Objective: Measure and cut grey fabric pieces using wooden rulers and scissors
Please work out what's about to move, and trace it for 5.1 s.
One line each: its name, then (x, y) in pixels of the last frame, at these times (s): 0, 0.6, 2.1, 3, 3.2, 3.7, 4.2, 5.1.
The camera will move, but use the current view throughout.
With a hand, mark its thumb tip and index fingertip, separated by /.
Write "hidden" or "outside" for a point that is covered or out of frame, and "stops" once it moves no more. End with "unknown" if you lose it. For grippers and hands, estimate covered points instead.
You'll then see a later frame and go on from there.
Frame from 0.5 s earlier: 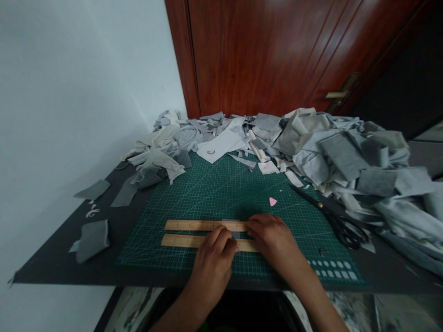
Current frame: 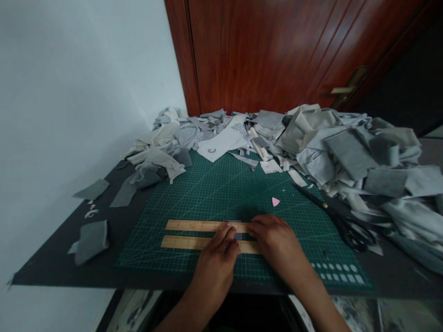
pink triangular tailor's chalk: (276, 201) (276, 201) (276, 201) (276, 201) (276, 201) (276, 201) (276, 201) (284, 207)
left hand: (227, 251)/(239, 252) (227, 252)/(240, 251) (228, 249)/(244, 235) stops
right hand: (255, 233)/(248, 234) (255, 233)/(247, 232) (287, 218)/(278, 215) (281, 209)/(270, 202) (278, 211)/(270, 204) (264, 230)/(259, 232) (265, 229)/(259, 226) (283, 206)/(280, 204)

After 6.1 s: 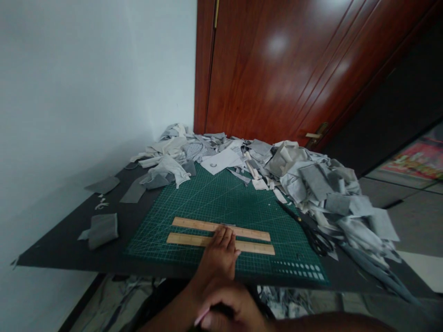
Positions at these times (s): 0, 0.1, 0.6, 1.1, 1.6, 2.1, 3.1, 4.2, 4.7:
wooden ruler: (221, 228) (221, 228) (221, 228) (221, 228) (221, 228) (221, 228) (221, 227) (234, 200) (266, 201)
pink triangular tailor's chalk: (201, 316) (212, 271) (221, 226) (222, 225) (226, 226) (230, 226) (257, 211) stops
left hand: (235, 251)/(236, 237) (233, 250)/(237, 237) (239, 253)/(236, 234) (241, 258)/(235, 235) (245, 260)/(236, 234) (247, 261)/(237, 234) (238, 256)/(240, 236) (244, 269)/(238, 256) (239, 265)/(238, 243)
right hand: outside/(189, 331) (213, 270)/(206, 270) (223, 224)/(220, 229) (223, 224)/(224, 232) (225, 225)/(225, 232) (235, 227)/(233, 231) (245, 249)/(239, 237) (252, 223)/(251, 223) (280, 213)/(279, 207)

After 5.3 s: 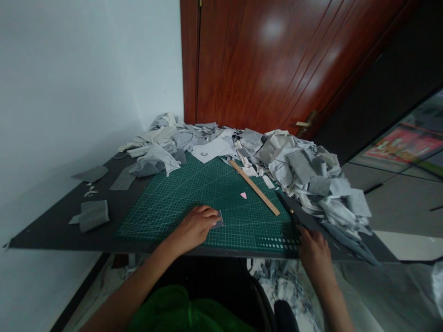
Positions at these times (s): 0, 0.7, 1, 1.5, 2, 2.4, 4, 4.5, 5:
large black scissors: (295, 219) (293, 224) (288, 230) (302, 232) (295, 228) (306, 222) (234, 273) stops
small grey fabric rectangle: (217, 219) (219, 221) (219, 222) (220, 223) (219, 223) (219, 223) (221, 228) stops
crumpled light grey fabric scrap: hidden hidden (279, 248) (273, 245) (274, 238) (285, 224) (296, 214) stops
left hand: (212, 224)/(224, 223) (217, 221)/(222, 226) (217, 220)/(223, 227) (218, 220)/(222, 227) (218, 219)/(223, 227) (217, 220)/(222, 226) (221, 229)/(224, 234) stops
right hand: (305, 238)/(299, 227) (290, 238)/(298, 231) (290, 234)/(292, 232) (296, 244)/(289, 236) (288, 225)/(284, 231) (305, 227)/(298, 224) (241, 321)/(233, 294) (235, 313)/(233, 293) (236, 315)/(234, 293)

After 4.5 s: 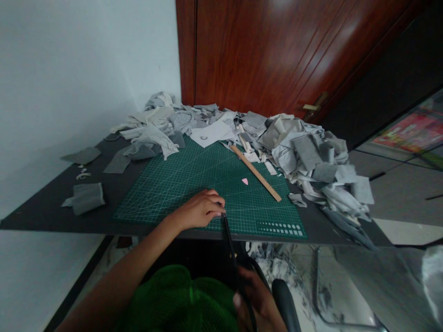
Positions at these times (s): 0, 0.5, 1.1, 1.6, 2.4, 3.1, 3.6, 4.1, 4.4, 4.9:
large black scissors: (234, 255) (234, 256) (234, 257) (233, 253) (233, 250) (233, 252) (233, 248) stops
left hand: (221, 215)/(225, 218) (221, 212)/(224, 217) (221, 213)/(223, 219) (221, 213)/(224, 218) (218, 212)/(226, 211) (217, 213)/(226, 210) (216, 213)/(226, 209) (216, 214)/(228, 204) (216, 214)/(227, 206) (216, 213)/(219, 211)
right hand: (234, 292)/(231, 273) (235, 294)/(232, 273) (234, 294)/(234, 273) (236, 286)/(234, 271) (235, 283)/(233, 265) (235, 289)/(234, 269) (235, 276)/(234, 265) (230, 273)/(232, 261) (229, 275)/(233, 260) (228, 276)/(233, 260)

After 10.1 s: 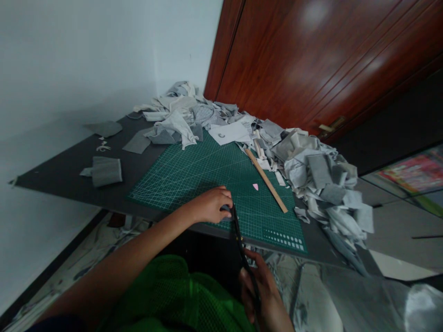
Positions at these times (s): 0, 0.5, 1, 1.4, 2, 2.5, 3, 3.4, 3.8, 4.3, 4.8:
large black scissors: (240, 243) (240, 243) (242, 241) (243, 238) (242, 239) (241, 241) (241, 241) (240, 236) stops
left hand: (230, 215)/(230, 215) (230, 216)/(229, 215) (232, 204)/(235, 199) (237, 204)/(235, 205) (236, 204)/(228, 207) (236, 204)/(228, 208) (236, 204)/(226, 208) (236, 207)/(225, 210) stops
right hand: (243, 265)/(241, 253) (240, 267)/(240, 253) (251, 266)/(244, 252) (254, 275)/(245, 252) (249, 279)/(241, 253) (249, 279)/(241, 253) (247, 279)/(240, 252) (247, 272)/(240, 244) (246, 264)/(240, 236) (247, 264)/(239, 238) (245, 264)/(239, 240)

